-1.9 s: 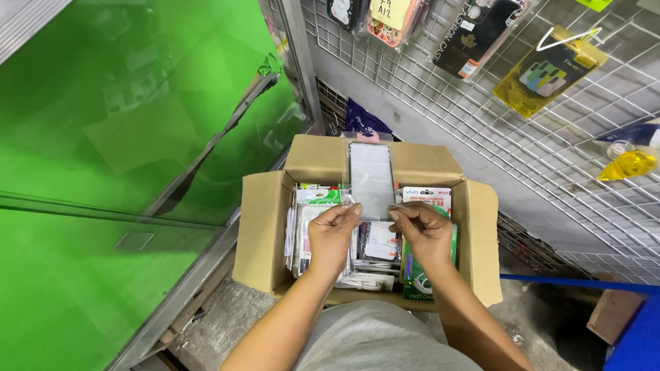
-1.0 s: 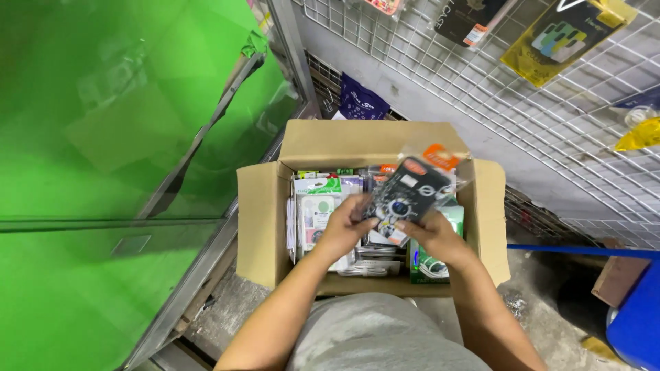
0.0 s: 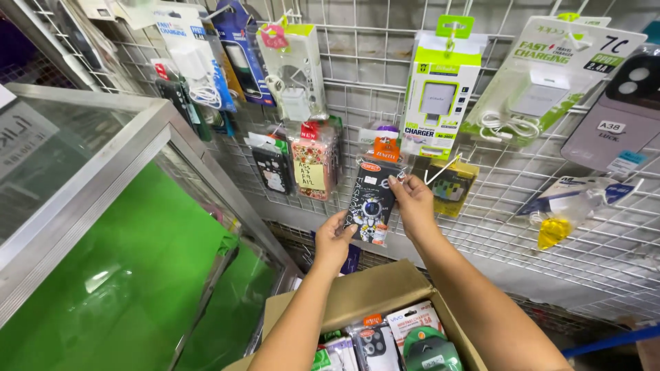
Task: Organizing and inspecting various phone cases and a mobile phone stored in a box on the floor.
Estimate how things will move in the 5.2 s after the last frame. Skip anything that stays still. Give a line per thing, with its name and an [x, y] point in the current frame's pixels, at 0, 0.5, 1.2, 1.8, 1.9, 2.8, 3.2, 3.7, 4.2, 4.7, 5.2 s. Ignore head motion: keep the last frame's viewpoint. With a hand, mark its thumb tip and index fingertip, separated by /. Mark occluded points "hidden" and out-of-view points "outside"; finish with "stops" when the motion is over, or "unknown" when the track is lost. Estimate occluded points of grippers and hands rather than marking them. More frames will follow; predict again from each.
packaged black astronaut phone case: [372, 200] [376, 187] [383, 176] [373, 196] stops
black-edged phone case: [376, 350] [376, 350] [376, 350] [376, 350] [376, 350] [365, 346] [355, 336] [357, 336] [347, 336] [356, 350] [369, 352]
clear plastic sleeve with hang tab: [374, 345] [374, 345] [374, 345] [374, 345] [374, 345] [362, 338] [348, 330] [349, 327] [337, 330] [343, 343] [353, 345]
white paper insert: hidden hidden hidden hidden hidden hidden hidden [357, 335] [347, 334] [356, 349] [369, 351]
left hand: [356, 227]/[352, 211] [359, 218]/[355, 203] [369, 205]/[363, 193] [354, 303]/[355, 289] [355, 346]/[356, 331] [365, 364]/[358, 354] [383, 357]/[334, 321] [364, 348]/[384, 322] [352, 344]/[371, 311] [370, 363]/[377, 325] [326, 348]/[338, 324]
right hand: [392, 179]/[393, 180] [396, 166]/[396, 175] [400, 163]/[401, 169] [396, 231]/[407, 219] [385, 286]/[385, 276] outside/[397, 357] outside/[385, 349] outside/[407, 350] outside/[406, 364] [413, 370]/[413, 363] outside

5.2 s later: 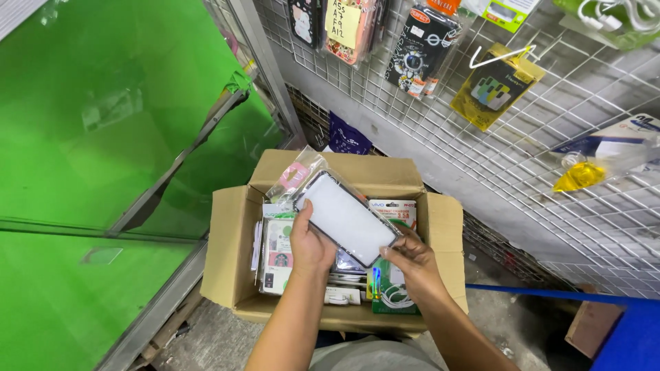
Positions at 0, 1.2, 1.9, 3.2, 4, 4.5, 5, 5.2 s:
black-edged phone case: [346, 218] [350, 224] [358, 234] [374, 210] [329, 213] [336, 208] [333, 222] [331, 220]
clear plastic sleeve with hang tab: [333, 208] [334, 212] [303, 204] [262, 191] [273, 232] [270, 243] stops
white paper insert: [346, 218] [350, 224] [358, 234] [374, 210] [330, 213] [339, 208] [335, 221] [333, 220]
left hand: [307, 202]/[325, 187] [288, 200]/[298, 188] [257, 200]/[266, 186] [239, 193]/[246, 182] [298, 211]/[289, 192] [326, 236]/[333, 218] [318, 236]/[324, 212] [316, 234]/[321, 216]
right hand: [384, 250]/[388, 251] [387, 247]/[390, 251] [390, 252]/[389, 238] [399, 236]/[396, 233] [343, 241]/[355, 227] [324, 249]/[356, 219] [342, 230]/[367, 190] [342, 229]/[366, 188]

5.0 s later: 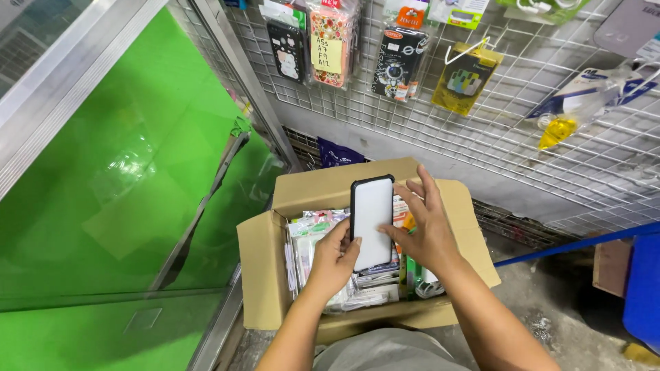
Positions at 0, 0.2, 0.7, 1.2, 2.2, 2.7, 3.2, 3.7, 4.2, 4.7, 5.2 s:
black-edged phone case: [371, 223] [370, 221] [384, 228] [376, 214] [387, 215] [367, 212] [381, 229] [398, 217] [369, 255] [409, 205] [394, 267]
clear plastic sleeve with hang tab: [315, 254] [315, 254] [315, 254] [315, 254] [315, 254] [315, 254] [315, 254] [321, 264] [336, 210] [320, 158] [319, 156]
white paper insert: [372, 223] [371, 221] [385, 229] [381, 230] [395, 222] [367, 212] [381, 229] [398, 217] [369, 255] [409, 205] [394, 267]
left hand: [359, 241]/[358, 218] [357, 239]/[358, 221] [367, 235]/[367, 217] [361, 223]/[363, 206] [390, 240]/[380, 211] [368, 229]/[355, 209] [380, 252]/[373, 230] [337, 279]/[298, 247] [351, 226]/[306, 190] [355, 235]/[349, 208] [343, 226]/[343, 215]
right hand: [380, 229]/[396, 185] [381, 227]/[396, 183] [397, 215]/[411, 201] [399, 225]/[404, 211] [406, 206]/[413, 201] [389, 233]/[389, 221] [395, 226]/[391, 219] [407, 220]/[406, 212] [378, 261]/[376, 253] [416, 213]/[416, 200] [402, 268]/[394, 257]

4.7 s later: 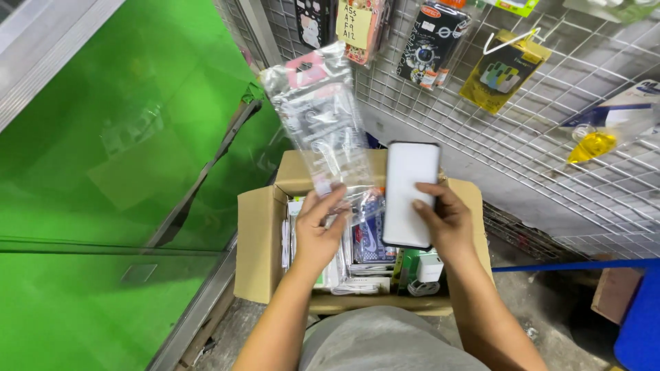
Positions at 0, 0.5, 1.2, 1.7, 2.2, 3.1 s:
black-edged phone case: [410, 195] [385, 255] [384, 239] [381, 239] [382, 230] [366, 174]
clear plastic sleeve with hang tab: [323, 134] [322, 131] [314, 131] [319, 139] [346, 157] [365, 170]
white paper insert: [410, 195] [385, 255] [384, 239] [381, 239] [382, 230] [366, 174]
left hand: [350, 218]/[348, 190] [339, 208]/[340, 196] [331, 224]/[322, 179] [343, 228]/[331, 176] [359, 246]/[360, 190] [368, 253]/[386, 204]
right hand: [416, 204]/[418, 191] [393, 258]/[387, 245] [396, 239]/[401, 230] [390, 238]/[397, 224] [393, 231]/[405, 209] [392, 226]/[404, 212]

